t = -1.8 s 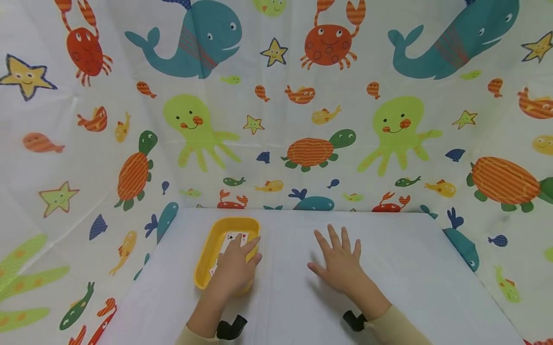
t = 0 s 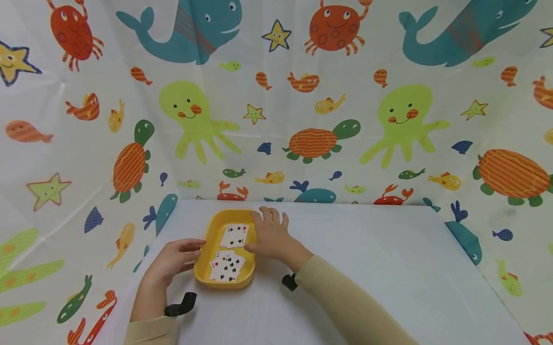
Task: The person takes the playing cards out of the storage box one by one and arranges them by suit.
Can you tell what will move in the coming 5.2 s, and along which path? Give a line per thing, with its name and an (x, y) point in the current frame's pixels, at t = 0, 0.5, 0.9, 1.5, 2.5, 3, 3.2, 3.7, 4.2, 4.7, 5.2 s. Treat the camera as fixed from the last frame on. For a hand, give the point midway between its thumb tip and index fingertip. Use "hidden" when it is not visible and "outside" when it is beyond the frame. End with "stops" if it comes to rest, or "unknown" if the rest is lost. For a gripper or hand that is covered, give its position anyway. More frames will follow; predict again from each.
four of spades playing card: (234, 236) (234, 236) (234, 236) (234, 236) (228, 234) (228, 235) (227, 235) (229, 233) (228, 230) (230, 227) (245, 222)
right hand: (242, 230) (227, 235) (220, 238) (218, 239) (223, 238) (223, 237) (222, 235) (217, 233) (215, 230) (217, 224) (233, 221)

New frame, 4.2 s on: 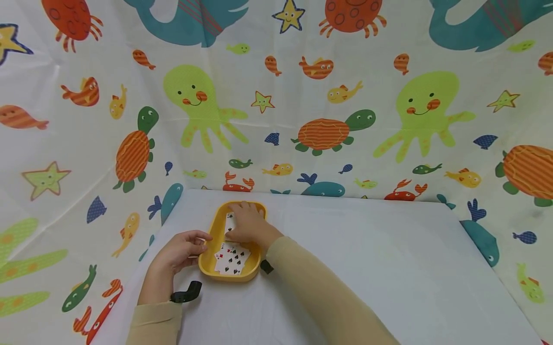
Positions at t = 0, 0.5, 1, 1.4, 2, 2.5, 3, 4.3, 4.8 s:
four of spades playing card: (233, 224) (235, 221) (251, 217) (265, 216) (282, 220) (283, 225) (285, 226) hidden hidden
right hand: (220, 223) (222, 217) (238, 214) (253, 214) (270, 218) (271, 225) (273, 225) (262, 213) (254, 211)

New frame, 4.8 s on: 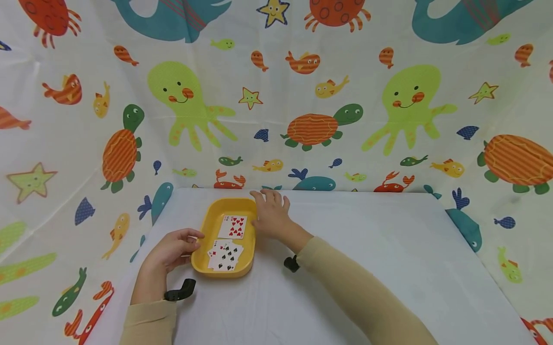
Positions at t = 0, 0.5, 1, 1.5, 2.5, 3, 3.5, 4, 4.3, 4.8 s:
ten of hearts playing card: (237, 226) (237, 226) hidden hidden hidden hidden (227, 230) (226, 229) (224, 227) (223, 222)
right hand: (246, 208) (227, 220) (214, 226) (214, 227) (222, 227) (220, 226) (215, 224) (211, 225) (209, 225) (207, 221)

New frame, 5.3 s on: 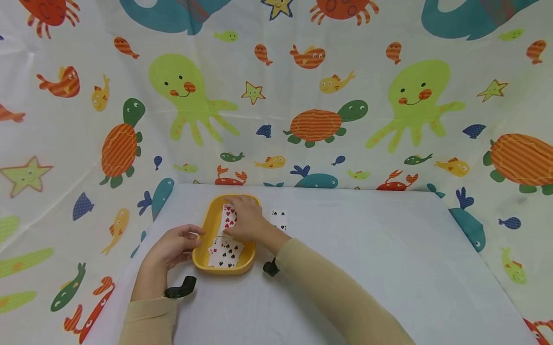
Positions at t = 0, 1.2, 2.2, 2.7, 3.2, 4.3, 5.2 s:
ten of hearts playing card: (232, 217) (272, 218) (299, 220) (301, 221) (301, 221) hidden (301, 221)
right hand: (217, 215) (260, 217) (287, 219) (290, 220) (289, 220) (278, 216) (253, 213)

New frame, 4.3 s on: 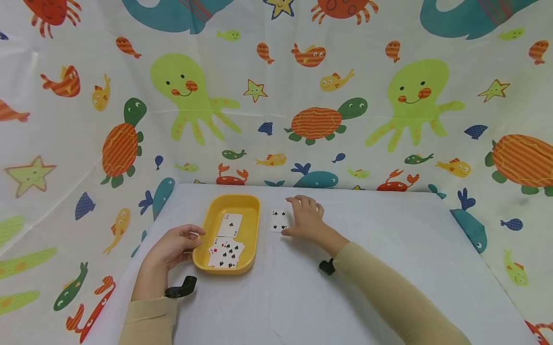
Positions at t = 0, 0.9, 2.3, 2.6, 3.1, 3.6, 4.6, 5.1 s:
right hand: (279, 216) (253, 212) (212, 226) (212, 223) (214, 219) stops

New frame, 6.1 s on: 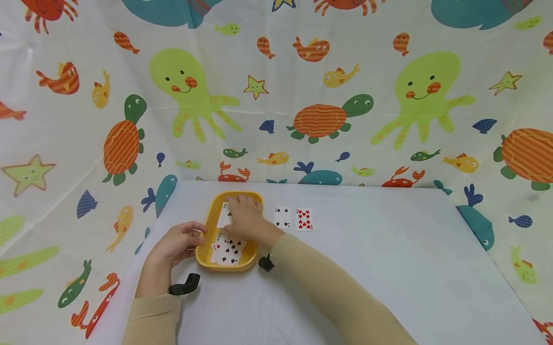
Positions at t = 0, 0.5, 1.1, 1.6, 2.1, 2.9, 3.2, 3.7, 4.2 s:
ace of spades playing card: (227, 216) (237, 212) (253, 210) (263, 213) (278, 216) (297, 219) (307, 219) (322, 220) (328, 221)
right hand: (218, 214) (228, 211) (244, 208) (255, 212) (269, 216) (291, 218) (302, 218) (316, 219) (320, 219)

